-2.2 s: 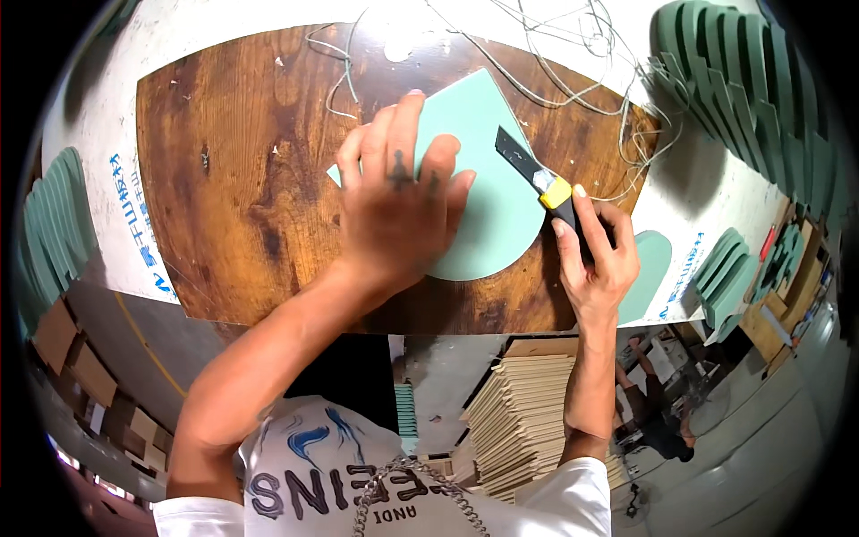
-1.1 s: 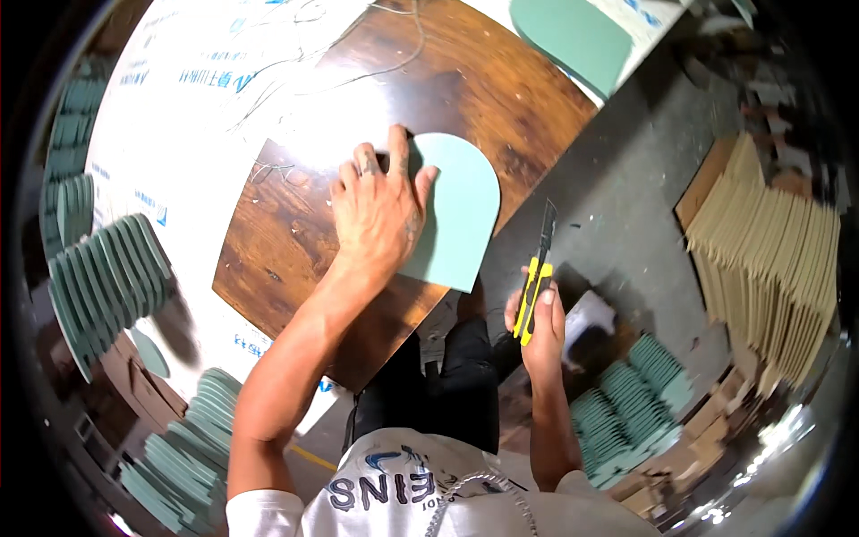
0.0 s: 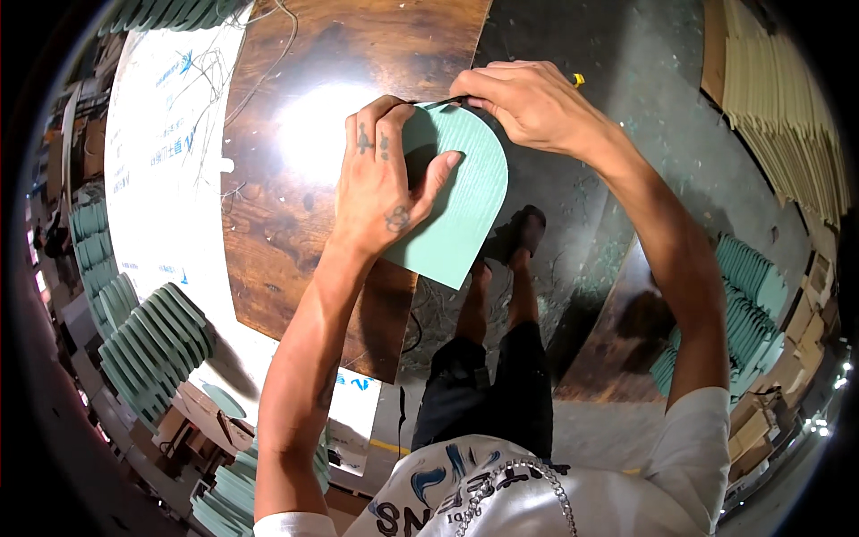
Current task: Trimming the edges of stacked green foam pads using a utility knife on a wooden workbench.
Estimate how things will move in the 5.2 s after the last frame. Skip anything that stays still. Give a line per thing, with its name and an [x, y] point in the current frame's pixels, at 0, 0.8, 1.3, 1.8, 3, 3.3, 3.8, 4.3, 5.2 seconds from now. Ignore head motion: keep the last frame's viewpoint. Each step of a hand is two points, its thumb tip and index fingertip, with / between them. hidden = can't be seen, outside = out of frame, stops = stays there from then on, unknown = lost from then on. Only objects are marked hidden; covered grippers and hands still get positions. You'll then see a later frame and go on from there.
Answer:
green arch-shaped pad: [443, 192] [442, 193] [438, 190] [445, 187] [422, 167] [423, 171] [430, 164] [415, 165] [392, 196]
yellow and black utility knife: [503, 91] [530, 263] [538, 176] [528, 144] [545, 138] [528, 237] [499, 252] [529, 156] [506, 350]
left hand: [454, 157]/[412, 107] [432, 137]/[408, 107] [423, 131]/[402, 105] [428, 130]/[410, 100] [374, 114]/[377, 90] [369, 127]/[375, 91] [381, 127]/[382, 91] [417, 226]/[404, 238] [356, 168]/[306, 168]
right hand: [475, 98]/[457, 88] [502, 270]/[477, 264] [520, 176]/[500, 159] [515, 139]/[507, 113] [513, 111]/[481, 80] [503, 243]/[466, 234] [478, 252]/[466, 237] [476, 127]/[477, 134] [480, 325]/[465, 312]

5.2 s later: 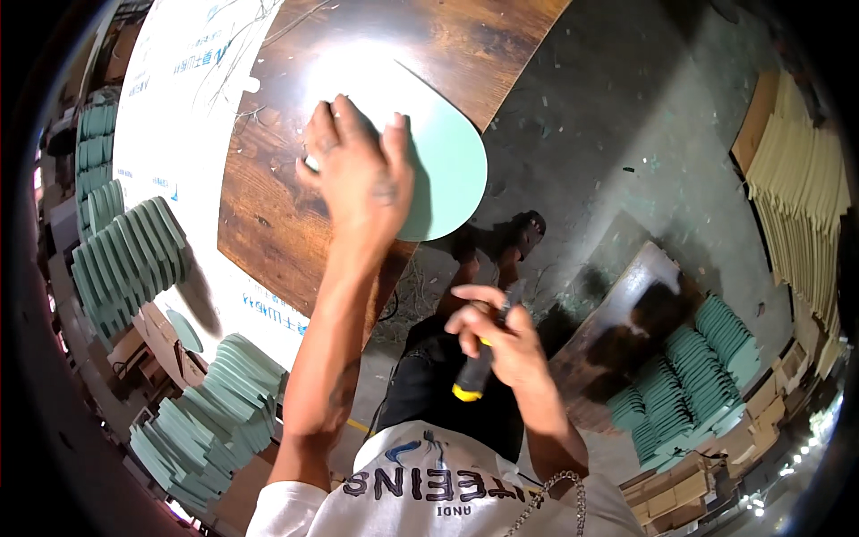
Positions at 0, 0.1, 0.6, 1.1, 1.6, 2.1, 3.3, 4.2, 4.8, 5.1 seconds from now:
green arch-shaped pad: [416, 158] [445, 153] [460, 150] [470, 156] [472, 156] [468, 158] [467, 160] [469, 164] [472, 166] [471, 154]
yellow and black utility knife: [486, 342] [517, 359] [549, 246] [562, 99] [554, 99] [508, 255] [506, 253] [465, 271] [554, 177] [570, 92]
left hand: [389, 120]/[337, 108] [440, 111]/[395, 73] [473, 100]/[441, 58] [484, 109]/[464, 67] [482, 106]/[464, 60] [472, 100]/[459, 66] [468, 95]/[455, 62] [473, 95]/[459, 61] [466, 93]/[457, 63] [440, 98]/[453, 69]
right hand: [467, 311]/[455, 294] [508, 327]/[503, 315] [550, 236]/[553, 211] [550, 84]/[542, 53] [545, 84]/[534, 53] [494, 250]/[496, 224] [501, 257]/[514, 227] [444, 259]/[433, 243] [541, 178]/[535, 153] [568, 83]/[568, 47]

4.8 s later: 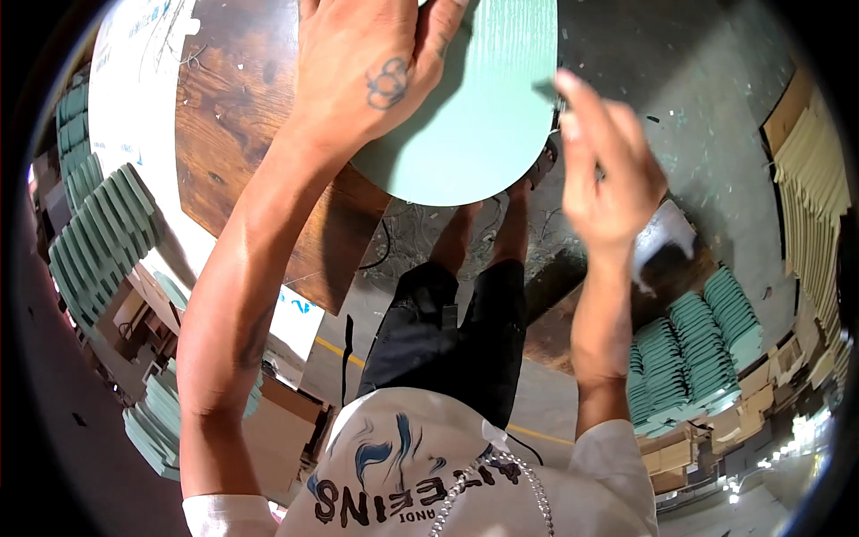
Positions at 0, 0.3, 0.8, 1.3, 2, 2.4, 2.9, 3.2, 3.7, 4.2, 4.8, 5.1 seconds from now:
green arch-shaped pad: [463, 94] [461, 78] [455, 74] [448, 74] [458, 84] [457, 80] [456, 78] [455, 82] [457, 84] [461, 77] [463, 81] [462, 72]
yellow and black utility knife: [584, 118] [610, 8] [571, 107] [565, 185] [522, 210] [524, 227] outside [653, 73] [532, 248] [501, 246] [496, 229] [421, 252]
left hand: outside [415, 3]/outside [409, 3]/outside [391, 6]/outside outside outside [419, 0]/outside [415, 3]/outside outside outside stops
right hand: [563, 116]/[558, 79] outside [541, 106]/[526, 75] [515, 192]/[493, 183] [505, 200]/[524, 172] [513, 221]/[499, 167] outside [609, 44]/[607, 36] [507, 233]/[505, 228] [453, 230]/[451, 221] [477, 212]/[503, 211] [409, 235]/[420, 231]

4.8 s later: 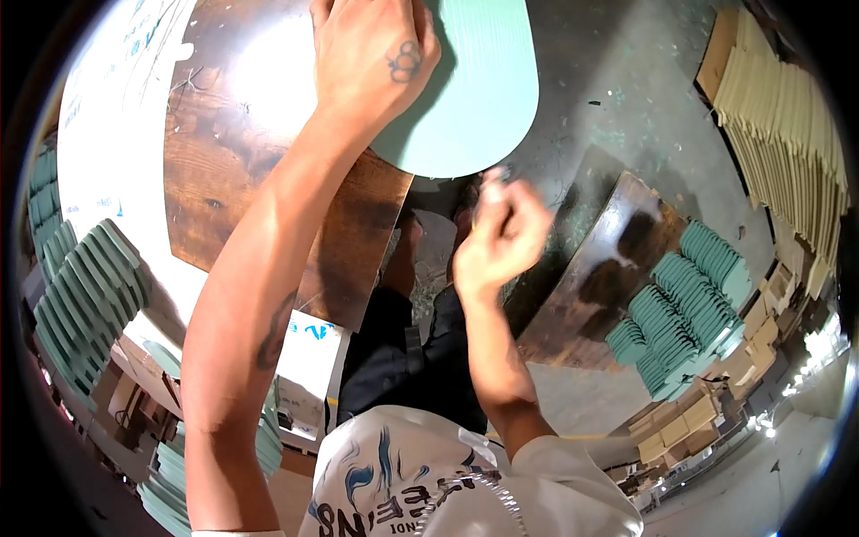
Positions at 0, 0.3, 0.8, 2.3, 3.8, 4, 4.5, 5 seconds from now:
green arch-shaped pad: [452, 74] [449, 67] [433, 95] hidden [347, 91] [342, 103] [343, 102] [344, 113]
yellow and black utility knife: [499, 201] [436, 238] [554, 157] outside [464, 167] [469, 184] [499, 186] [460, 125]
left hand: [410, 2]/outside [408, 3]/outside [323, 23]/[276, 6] unknown
right hand: [478, 190]/[503, 183] [420, 225]/[431, 218] [500, 100]/[520, 112] outside [481, 227]/[500, 170] [484, 227]/[494, 189] [510, 225]/[517, 186] [483, 172]/[478, 118]

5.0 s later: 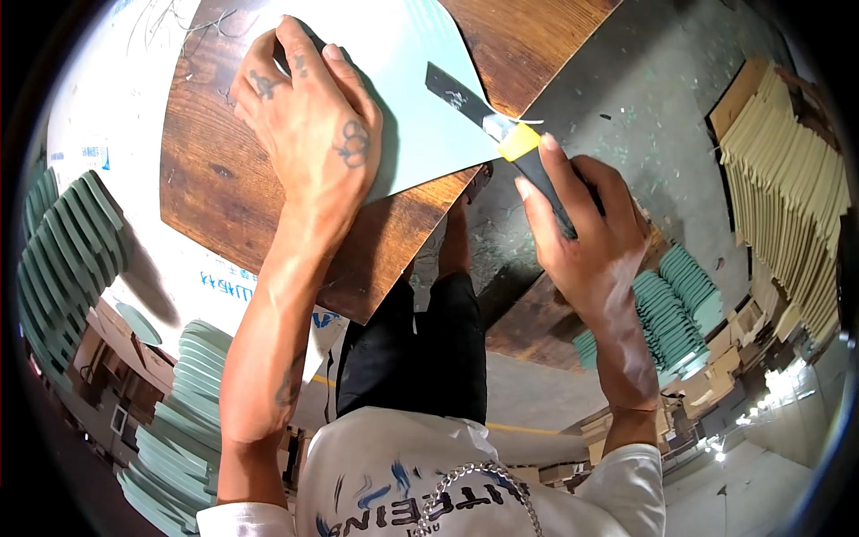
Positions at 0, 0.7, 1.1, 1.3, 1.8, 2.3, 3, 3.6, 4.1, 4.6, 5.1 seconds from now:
green arch-shaped pad: [396, 97] [396, 92] [391, 88] [397, 88] [405, 65] [401, 71] [394, 40] [400, 22] [399, 29] [404, 26] [415, 23]
yellow and black utility knife: [519, 142] [524, 157] [529, 91] [503, 28] [548, 113] [529, 33] [544, 89] [548, 47] [542, 64] outside outside
left hand: [338, 56]/[298, 26] [366, 39]/[311, 17] [355, 39]/[298, 16] [356, 43]/[297, 13] [394, 1]/outside [384, 10]/outside outside outside outside outside outside
right hand: [527, 191]/[545, 144] [526, 204]/[549, 158] [543, 137]/[552, 90] [522, 66]/[530, 20] [553, 160]/[574, 120] [550, 72]/[557, 26] [552, 138]/[574, 98] [563, 89]/[574, 40] [554, 110]/[569, 66] [552, 25]/outside unknown

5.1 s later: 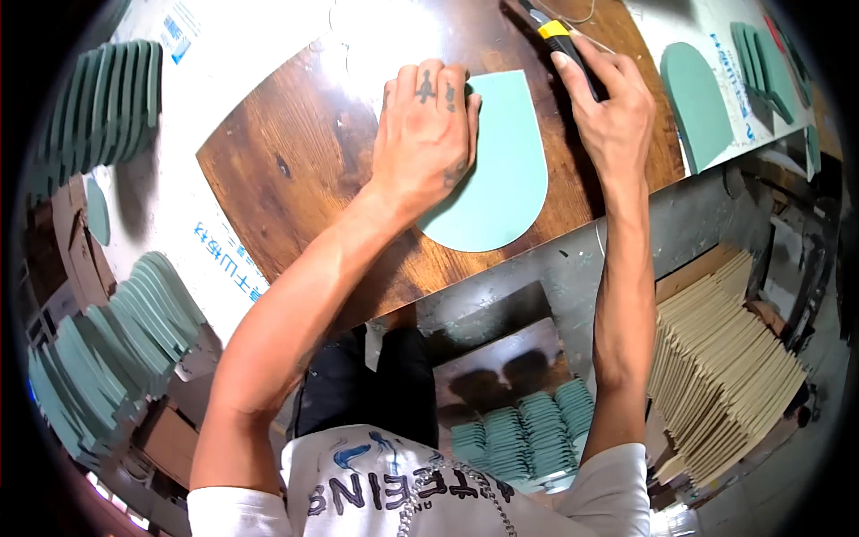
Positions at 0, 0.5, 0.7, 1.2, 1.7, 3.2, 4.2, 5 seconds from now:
green arch-shaped pad: [478, 161] [472, 161] [474, 210] [494, 231] [492, 231] [500, 227] [484, 275] [467, 247]
yellow and black utility knife: [553, 31] [545, 342] [530, 339] [575, 249] [526, 312] [541, 310] [412, 337] [504, 338]
left hand: [470, 100]/[462, 74] [500, 134]/[515, 97] [508, 157]/[481, 110] [536, 200]/[561, 178] [538, 202]/[562, 178] [514, 190]/[543, 159] [504, 228]/[528, 202] [502, 193]/[524, 185]
right hand: [560, 62]/[576, 39] [557, 342]/[536, 335] [532, 330]/[543, 309] [574, 243]/[583, 214] [514, 298]/[513, 283] [535, 300]/[530, 281] [405, 335]/[420, 309] [490, 324]/[480, 315]

